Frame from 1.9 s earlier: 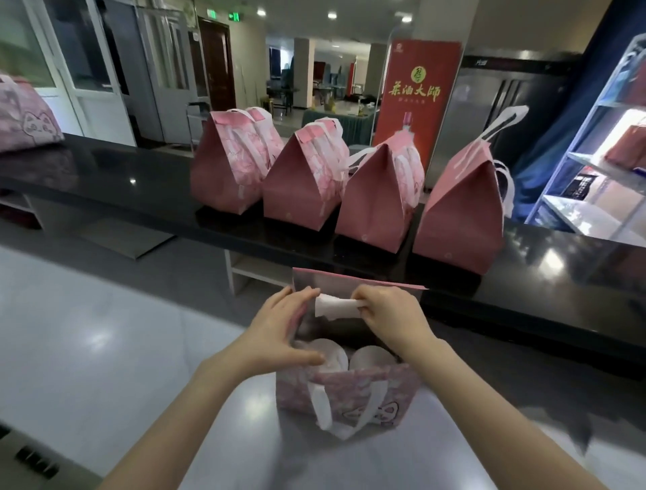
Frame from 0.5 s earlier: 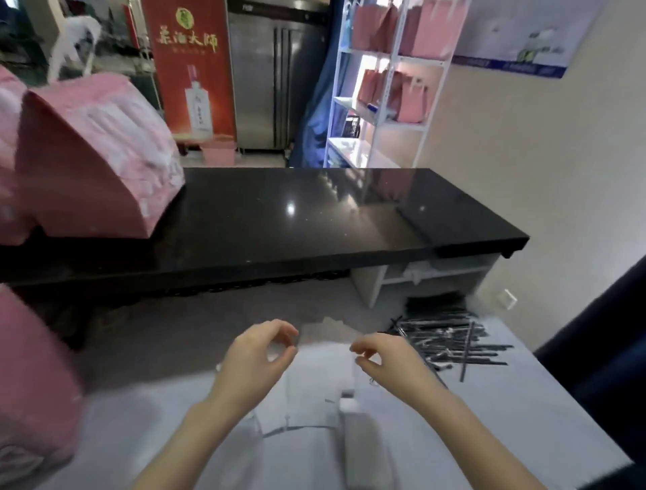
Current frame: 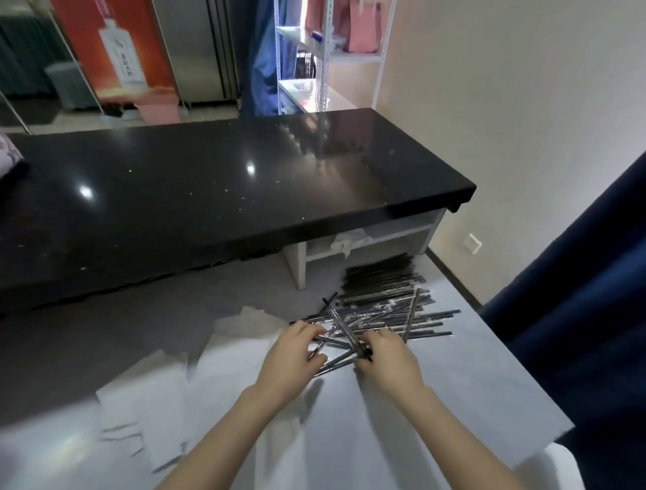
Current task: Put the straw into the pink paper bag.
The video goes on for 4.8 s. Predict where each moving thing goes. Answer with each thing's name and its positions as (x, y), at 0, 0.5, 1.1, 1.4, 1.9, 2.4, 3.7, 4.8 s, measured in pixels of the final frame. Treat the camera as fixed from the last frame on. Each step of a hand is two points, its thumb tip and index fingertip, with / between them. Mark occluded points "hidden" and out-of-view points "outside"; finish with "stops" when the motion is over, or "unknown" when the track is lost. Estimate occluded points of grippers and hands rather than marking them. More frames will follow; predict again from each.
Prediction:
black wrapped straws: (338, 343) (338, 340) (81, 388) outside hidden outside hidden hidden
left hand: (322, 354)/(326, 333) (322, 340)/(324, 316) (44, 402)/(33, 374) outside unknown
right hand: (358, 359)/(362, 343) (368, 349)/(363, 346) (138, 381)/(109, 380) outside outside outside outside outside

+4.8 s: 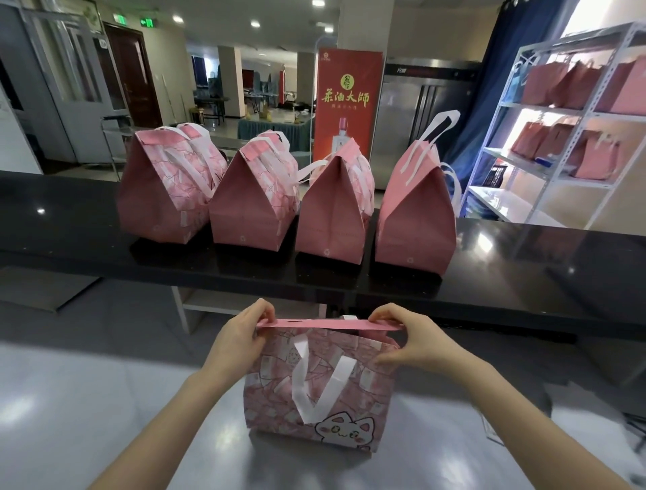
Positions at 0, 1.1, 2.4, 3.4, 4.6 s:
pink paper bag with cat print: (320, 382) (320, 385) (319, 385) (273, 391) (126, 412)
left hand: (263, 331)/(271, 325) (269, 327)/(277, 323) (305, 333)/(302, 324) (196, 396)/(195, 388) outside/(41, 472)
right hand: (375, 359)/(370, 322) (377, 349)/(374, 345) (338, 330)/(333, 331) (315, 341)/(313, 305) outside/(146, 423)

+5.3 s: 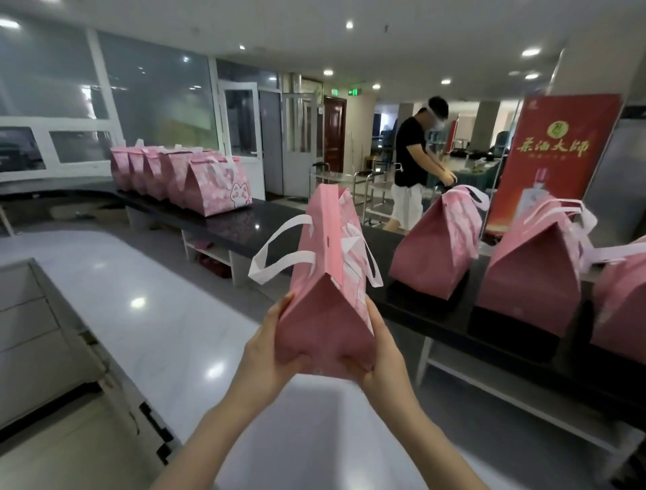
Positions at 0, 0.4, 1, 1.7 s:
pink paper bag with cat print: (327, 285) (342, 234) (348, 223) (360, 218)
left hand: (313, 358)/(291, 294) (333, 282)/(318, 228) (332, 246)/(332, 213) (342, 244)/(342, 212)
right hand: (337, 359)/(362, 295) (348, 287)/(371, 232) (351, 257)/(373, 217) (362, 249)/(383, 222)

